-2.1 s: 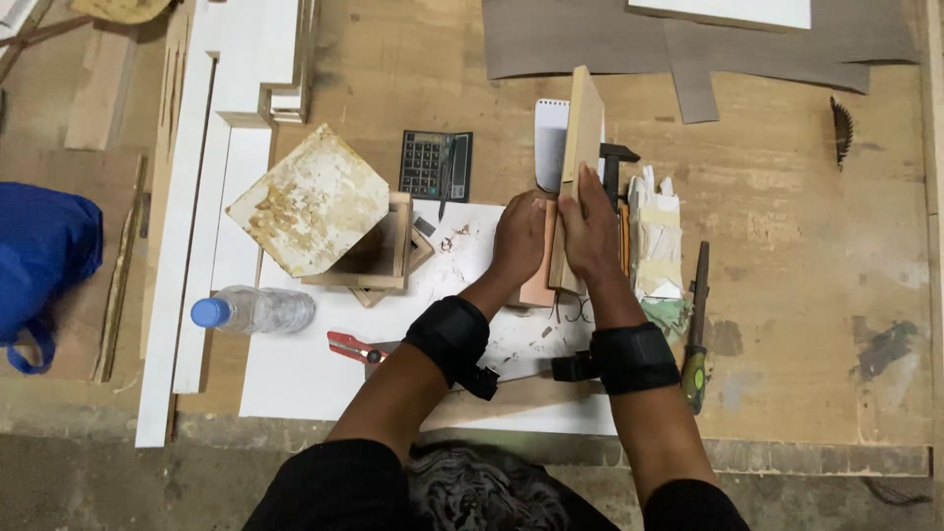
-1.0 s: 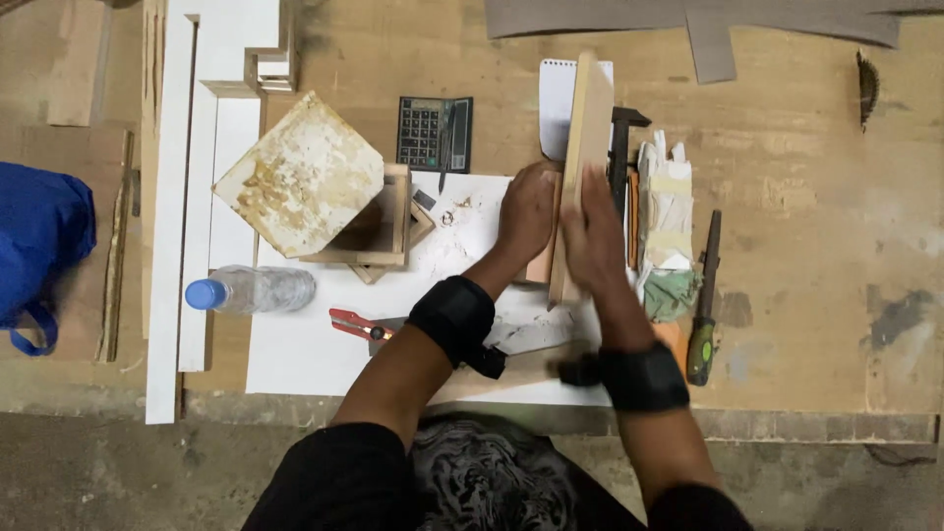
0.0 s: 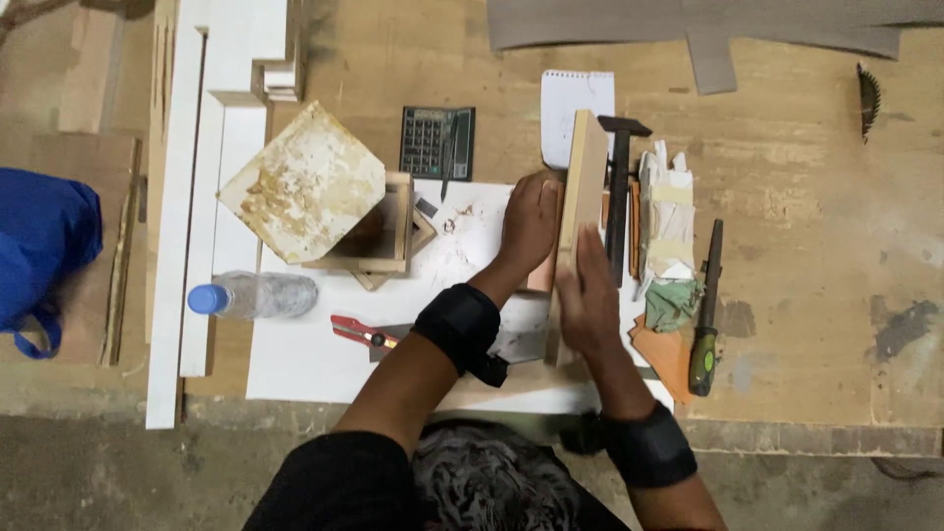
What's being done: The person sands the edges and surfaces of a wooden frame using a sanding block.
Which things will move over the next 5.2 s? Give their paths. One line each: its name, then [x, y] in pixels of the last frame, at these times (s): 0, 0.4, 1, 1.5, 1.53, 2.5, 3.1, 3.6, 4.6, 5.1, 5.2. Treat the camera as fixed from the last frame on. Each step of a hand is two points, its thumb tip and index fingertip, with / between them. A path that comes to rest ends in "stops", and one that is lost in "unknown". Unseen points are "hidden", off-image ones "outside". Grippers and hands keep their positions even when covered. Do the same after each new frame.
long wooden sanding block: [577, 236] [591, 181] [592, 172] [593, 184] [597, 176] [581, 246] [585, 234] [589, 194] [588, 221] [595, 177] [595, 178]
right hand: [565, 265]/[584, 228] [582, 205]/[600, 169] [582, 194]/[600, 159] [583, 213]/[601, 179] [584, 206]/[603, 172] [570, 278]/[588, 239] [572, 268]/[591, 229] [576, 228]/[595, 188] [576, 249]/[593, 213] [583, 204]/[600, 167] [585, 203]/[600, 165]

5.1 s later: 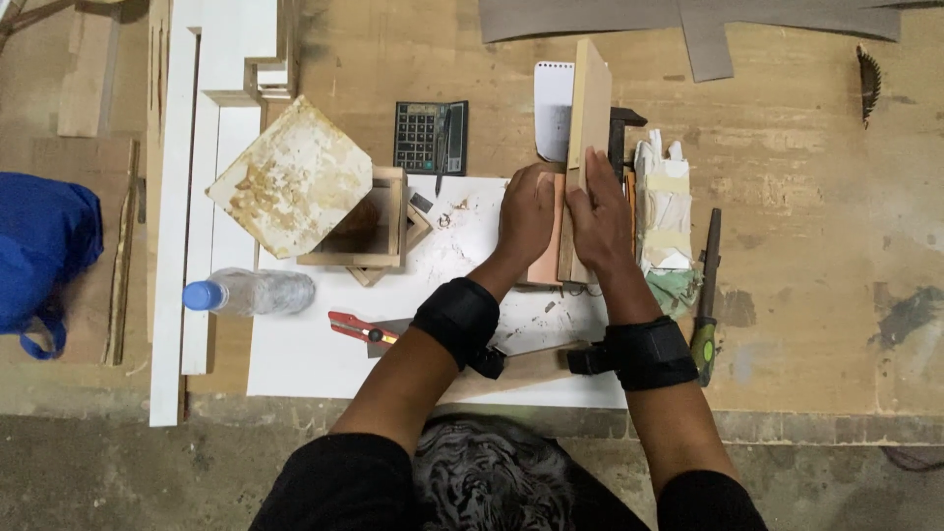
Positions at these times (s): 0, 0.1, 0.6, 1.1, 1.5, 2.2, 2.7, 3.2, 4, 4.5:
long wooden sanding block: [586, 162] [586, 163] [664, 196] [677, 218] [673, 221] [646, 229] [578, 229] [563, 213] [575, 148] [573, 180]
small wooden frame with orange-brown veneer: [546, 229] [546, 231] [550, 229] [549, 227] [558, 205] [559, 228] [540, 228] [538, 217] stops
left hand: [550, 177]/[547, 167] [550, 178]/[549, 170] [554, 178]/[542, 163] [582, 192]/[541, 170] [579, 209]/[540, 164] [570, 291]/[550, 247] [542, 180]/[529, 156] [538, 166]/[550, 158] [542, 172]/[544, 156] [543, 172]/[543, 155]
right hand: [574, 190]/[591, 152] [576, 189]/[591, 150] [658, 223]/[677, 187] [670, 246]/[694, 211] [664, 248]/[687, 212] [640, 253]/[659, 217] [569, 256]/[589, 216] [544, 240]/[572, 201] [561, 171]/[585, 139] [560, 215]/[584, 177]

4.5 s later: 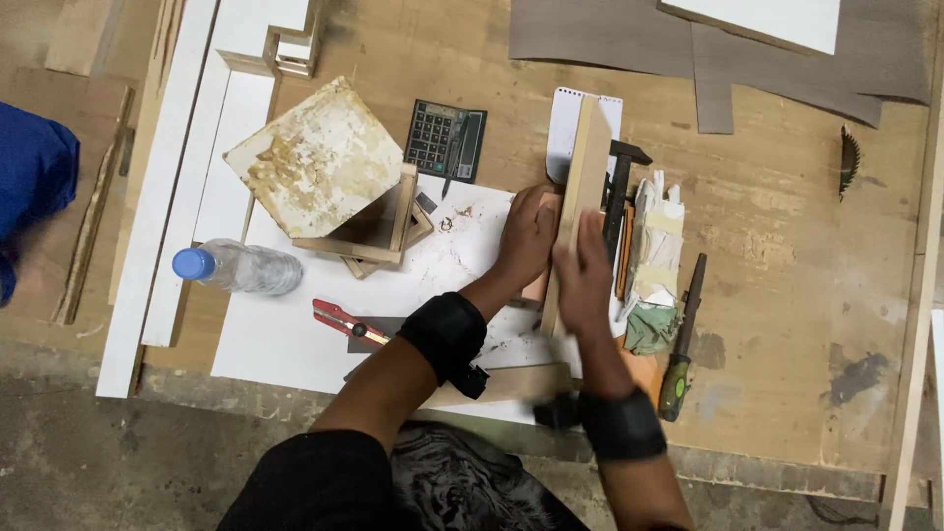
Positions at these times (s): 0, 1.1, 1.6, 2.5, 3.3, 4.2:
long wooden sanding block: [577, 215] [573, 249] [573, 260] [592, 186] [581, 249] [591, 196]
right hand: [561, 248]/[587, 214] [555, 284]/[579, 245] [553, 290]/[580, 253] [579, 210]/[601, 183] [565, 284]/[588, 249] [578, 227]/[602, 198]

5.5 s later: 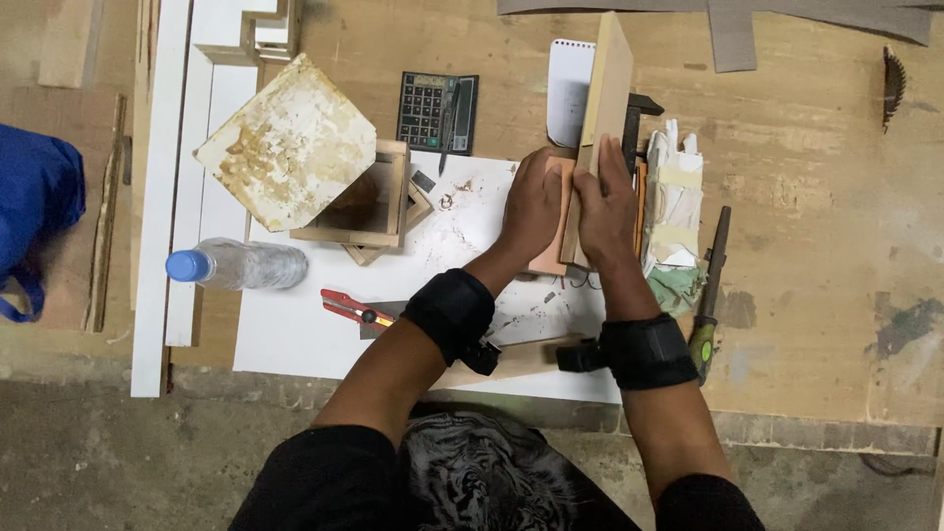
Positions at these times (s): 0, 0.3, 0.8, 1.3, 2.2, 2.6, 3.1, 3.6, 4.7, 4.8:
long wooden sanding block: [597, 142] [581, 223] [583, 214] [592, 170] [589, 192] [589, 196] [594, 173] [601, 135] [669, 163] [685, 180]
left hand: [555, 169]/[554, 151] [557, 169]/[561, 153] [554, 172]/[547, 151] [554, 168]/[557, 152] [556, 170]/[559, 151] [559, 170]/[556, 149] [557, 175]/[554, 152] [559, 169]/[556, 145] [565, 171]/[537, 146] [569, 178]/[527, 145]
right hand: [583, 170]/[605, 138] [566, 262]/[592, 224] [568, 252]/[591, 213] [576, 209]/[598, 174] [573, 235]/[595, 195] [576, 231]/[594, 191] [584, 218]/[601, 182] [589, 170]/[608, 136] [660, 191]/[680, 156] [674, 212]/[695, 179]

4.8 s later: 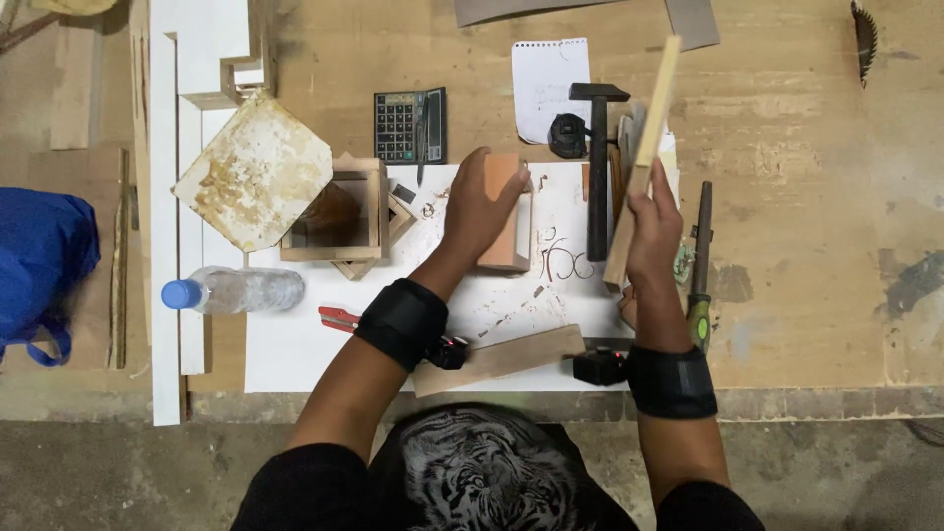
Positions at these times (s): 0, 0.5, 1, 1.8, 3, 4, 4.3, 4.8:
long wooden sanding block: [643, 162] [650, 185] [623, 196] [582, 210] [550, 207] [544, 222] [557, 143] [557, 155]
small wooden frame with orange-brown veneer: [504, 212] [502, 212] [524, 208] [527, 222] stops
left hand: [525, 175]/[486, 149] [510, 192]/[472, 156] [534, 268]/[516, 228] [528, 224]/[503, 202] [522, 177]/[513, 157] [521, 173]/[522, 156] stops
right hand: [636, 195]/[655, 161] [646, 219]/[664, 184] [621, 230]/[637, 192] [574, 243]/[592, 202] [533, 241]/[558, 199] [533, 264]/[554, 221] [548, 178]/[566, 142] [548, 195]/[568, 157]

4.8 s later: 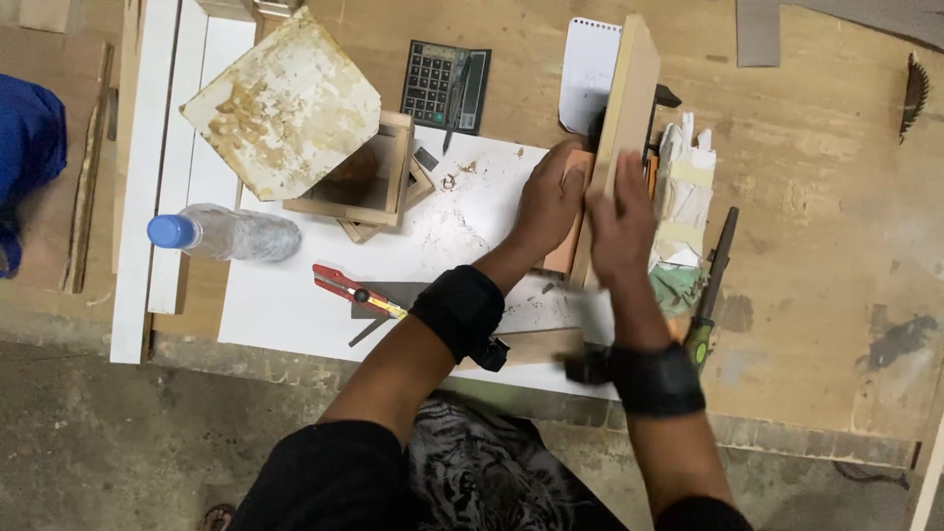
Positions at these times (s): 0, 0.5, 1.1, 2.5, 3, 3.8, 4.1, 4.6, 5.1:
long wooden sanding block: [615, 152] [608, 193] [604, 202] [629, 132] [630, 144] [614, 182] [620, 166] [607, 204] [599, 230]
right hand: [597, 193]/[625, 155] [582, 236]/[615, 193] [581, 240]/[614, 199] [609, 168]/[635, 130] [608, 181]/[635, 143] [592, 225]/[622, 182] [598, 208]/[627, 165] [587, 241]/[617, 199] [579, 274]/[608, 231]

